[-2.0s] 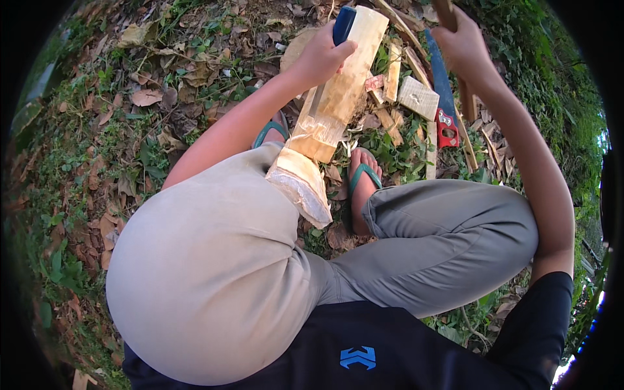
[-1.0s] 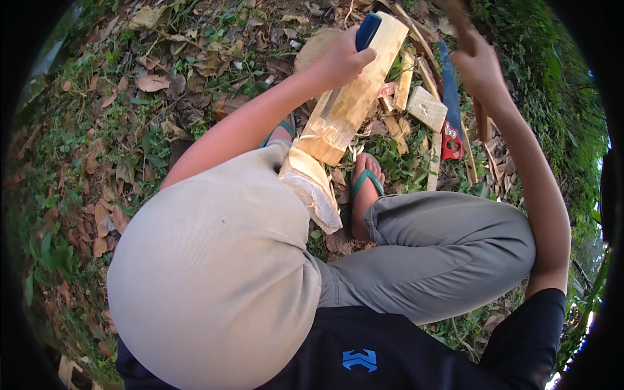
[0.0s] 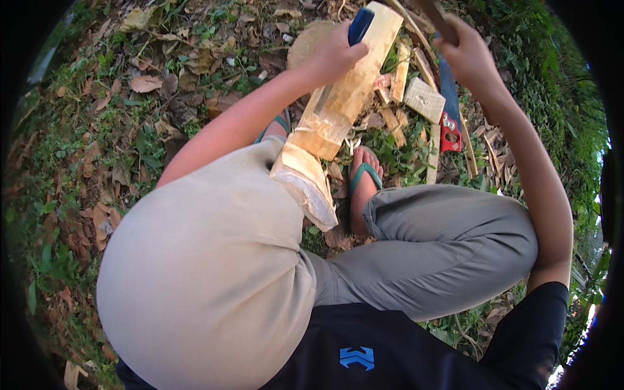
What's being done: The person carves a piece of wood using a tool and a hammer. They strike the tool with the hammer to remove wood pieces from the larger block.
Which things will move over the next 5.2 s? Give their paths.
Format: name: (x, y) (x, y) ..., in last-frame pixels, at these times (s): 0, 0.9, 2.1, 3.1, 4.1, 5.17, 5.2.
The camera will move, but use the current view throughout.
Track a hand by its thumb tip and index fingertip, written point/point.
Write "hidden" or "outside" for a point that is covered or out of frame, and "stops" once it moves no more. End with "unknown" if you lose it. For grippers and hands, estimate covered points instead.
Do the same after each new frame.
blue-handled chisel: (357, 34) (356, 38) (351, 41) (322, 42) (330, 43) (356, 33) (357, 33)
claw hammer with wooden handle: (448, 31) (442, 40) (450, 35) (479, 97) (489, 36) (481, 35) (472, 36)
left hand: (368, 50)/(359, 40) (371, 49)/(363, 42) (360, 54)/(353, 47) (354, 42)/(338, 36) (355, 47)/(342, 42) (367, 46)/(375, 28) (365, 45)/(373, 28)
right hand: (441, 39)/(439, 18) (439, 48)/(438, 28) (434, 48)/(435, 33) (443, 53)/(441, 44) (479, 34)/(472, 23) (469, 44)/(458, 19) (467, 46)/(451, 17)

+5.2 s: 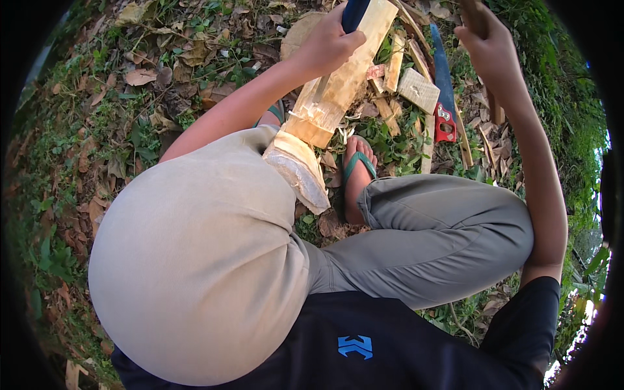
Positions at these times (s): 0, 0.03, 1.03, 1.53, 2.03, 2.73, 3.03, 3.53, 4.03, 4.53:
blue-handled chisel: (351, 22) (351, 22) (356, 26) (358, 28) (352, 31) (347, 37) (316, 47) (233, 33) (232, 48) (166, 59)
claw hammer with wooden handle: (477, 25) (468, 26) (462, 30) (468, 28) (453, 34) (437, 44) (451, 59) (436, 55) (423, 51) (338, 44)
left hand: (361, 35)/(369, 18) (359, 35)/(368, 18) (363, 36)/(364, 23) (367, 43)/(363, 32) (360, 48)/(355, 43) (357, 51)/(351, 45) (340, 54)/(325, 65) (271, 27)/(246, 58) (268, 36)/(248, 63) (186, 31)/(186, 55)
right hand: (464, 34)/(453, 9) (462, 36)/(446, 7) (451, 37)/(448, 16) (445, 52)/(439, 28) (443, 48)/(441, 31) (434, 61)/(421, 49) (447, 60)/(441, 46) (438, 65)/(430, 55) (428, 65)/(427, 54) (352, 82)/(354, 50)

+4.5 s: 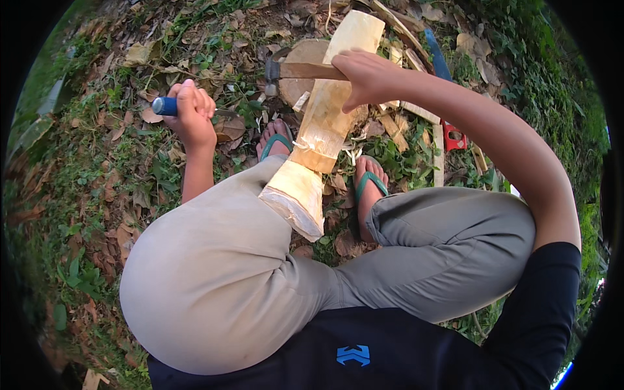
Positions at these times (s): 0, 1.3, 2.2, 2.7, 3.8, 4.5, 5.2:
blue-handled chisel: (173, 107) (223, 105) (255, 144) (262, 133) (255, 135) (277, 154) (244, 140)
claw hammer with wooden handle: (330, 71) (329, 75) (308, 89) (323, 88) (305, 130) (319, 105) (344, 216)
long pale wood piece: (334, 93) (333, 90) (322, 81) (324, 80) (322, 80) (325, 68) (325, 71)
wedge-shaped wood block: (294, 198) (294, 198) (294, 187) (291, 187) (287, 185) (294, 192) (288, 192)
left hand: (186, 81)/(190, 103) (251, 96)/(252, 108) (280, 159)/(278, 164) (291, 156)/(275, 149) (286, 158)/(278, 153) (299, 188)/(294, 175) (275, 157)/(270, 159)
right hand: (348, 107)/(346, 75) (356, 100)/(334, 71) (337, 86)/(321, 80) (344, 103)/(326, 87) (320, 159)/(319, 125) (315, 136)/(331, 113) (304, 196)/(307, 200)

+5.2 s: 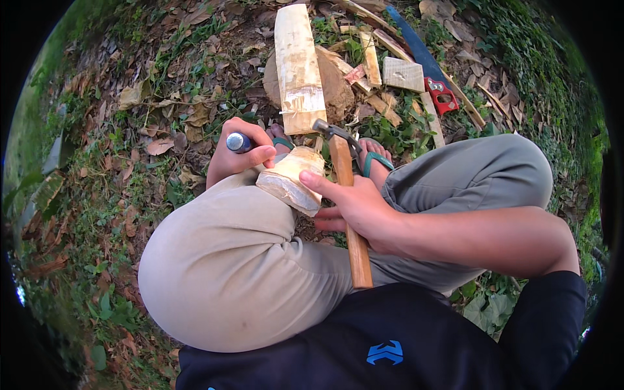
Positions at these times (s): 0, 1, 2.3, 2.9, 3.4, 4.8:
blue-handled chisel: (241, 143) (261, 155) (212, 81) (216, 76) (223, 89) (233, 99)
claw hammer with wooden handle: (348, 190) (358, 183) (366, 189) (386, 25) (317, 74) (343, 51)
wedge-shaped wood block: (292, 180) (314, 177) (296, 172) stops
left hand: (271, 151)/(269, 155) (291, 172)/(295, 170) (235, 67)/(244, 82) (225, 50)/(239, 78) (235, 68)/(246, 95) (249, 82)/(254, 106)
right hand: (304, 178)/(312, 186) (321, 150)/(323, 166) (338, 171)/(341, 180) (376, 27)/(391, 38) (327, 84)/(320, 75) (341, 58)/(349, 55)

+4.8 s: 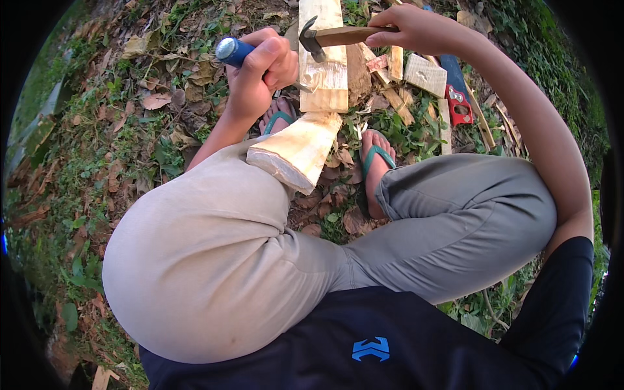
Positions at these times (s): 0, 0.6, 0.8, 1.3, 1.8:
blue-handled chisel: (244, 57) (255, 58) (252, 59) (255, 57) (270, 61)
claw hammer with wooden handle: (375, 35) (379, 35) (377, 34) (378, 35) (361, 36)
left hand: (267, 41)/(266, 70) (283, 53)/(277, 72) (281, 53)/(275, 71) (285, 49)/(278, 69) (304, 55)/(301, 73)
right hand: (372, 41)/(380, 40) (375, 42)/(384, 44) (373, 41)/(381, 42) (375, 42)/(385, 43) (360, 44)/(365, 31)

